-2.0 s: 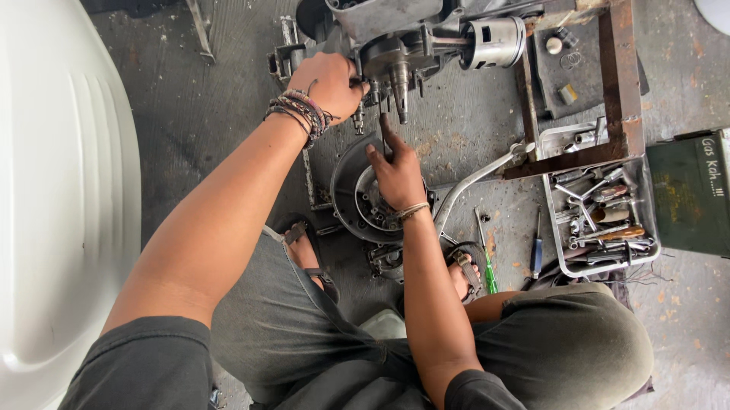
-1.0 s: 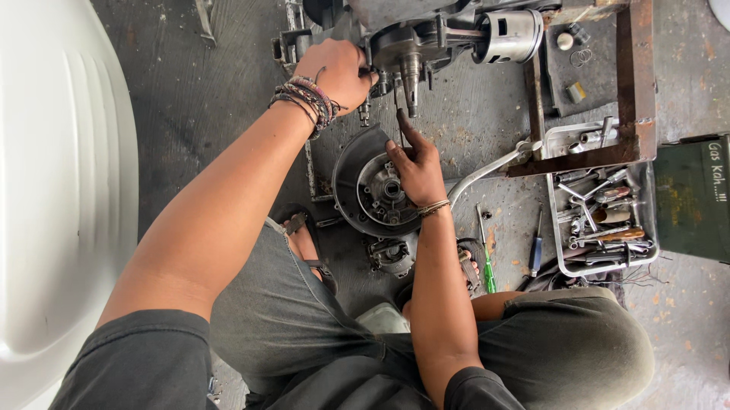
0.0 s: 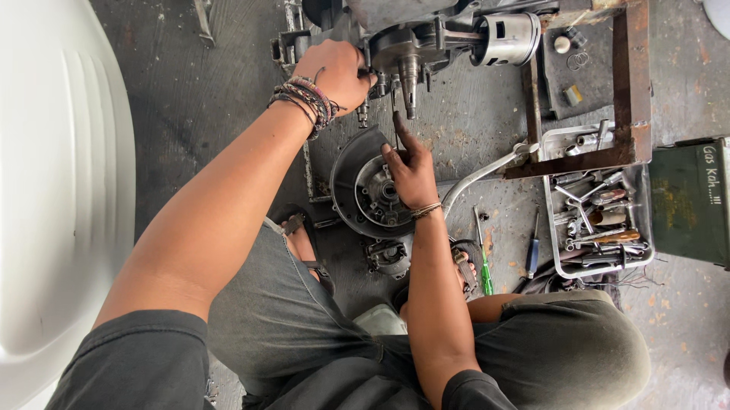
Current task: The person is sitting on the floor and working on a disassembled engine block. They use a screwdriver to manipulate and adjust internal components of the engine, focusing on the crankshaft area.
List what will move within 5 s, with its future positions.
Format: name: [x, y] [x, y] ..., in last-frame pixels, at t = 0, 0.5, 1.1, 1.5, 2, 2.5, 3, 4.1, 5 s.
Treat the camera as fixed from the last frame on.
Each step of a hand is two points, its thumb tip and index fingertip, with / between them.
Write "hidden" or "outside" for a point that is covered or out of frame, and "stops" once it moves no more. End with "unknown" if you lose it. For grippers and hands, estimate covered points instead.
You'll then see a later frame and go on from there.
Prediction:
screwdriver with black and orange handle: [398, 141] [395, 140] [398, 140] [401, 140] [399, 131] [410, 143] [411, 147] [422, 124] [417, 122]
right hand: [385, 146]/[393, 114] [380, 143]/[392, 111] [386, 143]/[397, 116] [393, 143]/[397, 116] [385, 136]/[389, 117] [398, 147]/[408, 120] [398, 149]/[413, 118] [424, 139]/[419, 101] [418, 127]/[412, 94]

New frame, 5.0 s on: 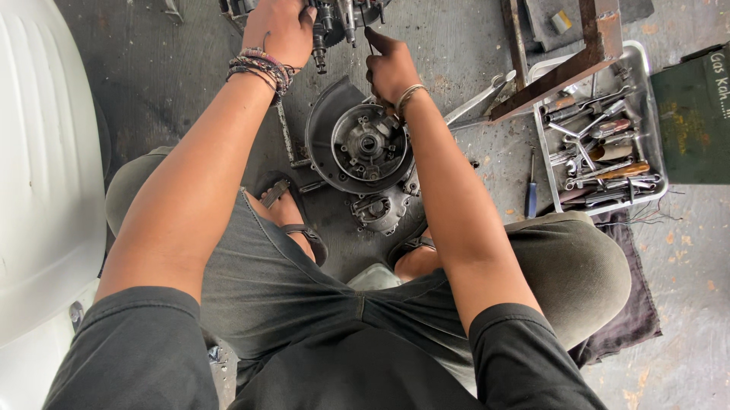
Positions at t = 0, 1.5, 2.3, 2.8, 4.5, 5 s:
screwdriver with black and orange handle: [374, 57] [374, 53] [373, 52] [374, 51] [397, 55] [395, 48]
right hand: [374, 61]/[366, 28] [376, 57]/[370, 28] [371, 52]/[361, 25] [372, 53]/[371, 28] [396, 51]/[382, 29] [400, 55]/[382, 32]

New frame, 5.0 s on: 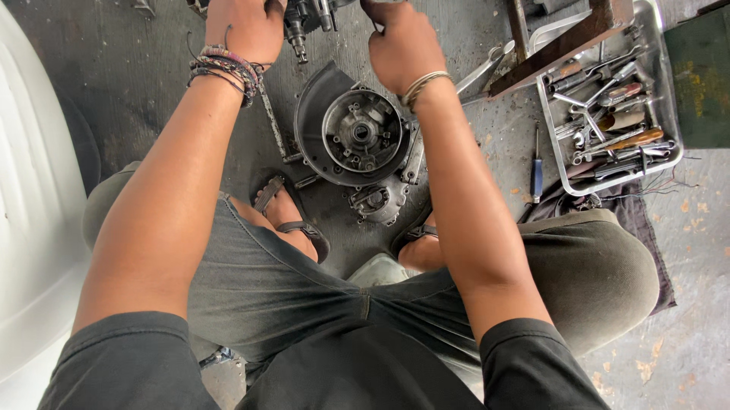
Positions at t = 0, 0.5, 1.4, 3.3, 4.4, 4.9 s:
screwdriver with black and orange handle: [379, 33] [375, 34] [368, 23] [388, 27] [371, 28] [410, 33]
right hand: [384, 42]/[362, 17] [388, 50]/[372, 34] [376, 29]/[369, 24] [397, 33]/[366, 3] [378, 31]/outside [419, 43]/[390, 8]

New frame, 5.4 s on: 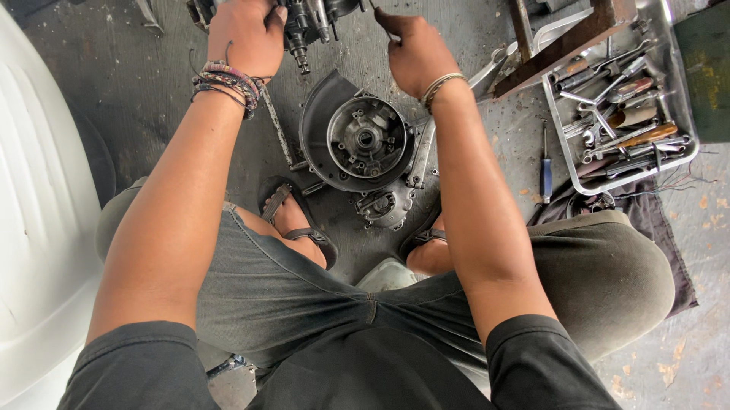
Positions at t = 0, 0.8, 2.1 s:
left hand: [277, 9]/[272, 25] [279, 9]/[270, 31] [275, 8]/[280, 10]
right hand: [400, 46]/[374, 12] [391, 45]/[366, 6] [404, 29]/[395, 18]

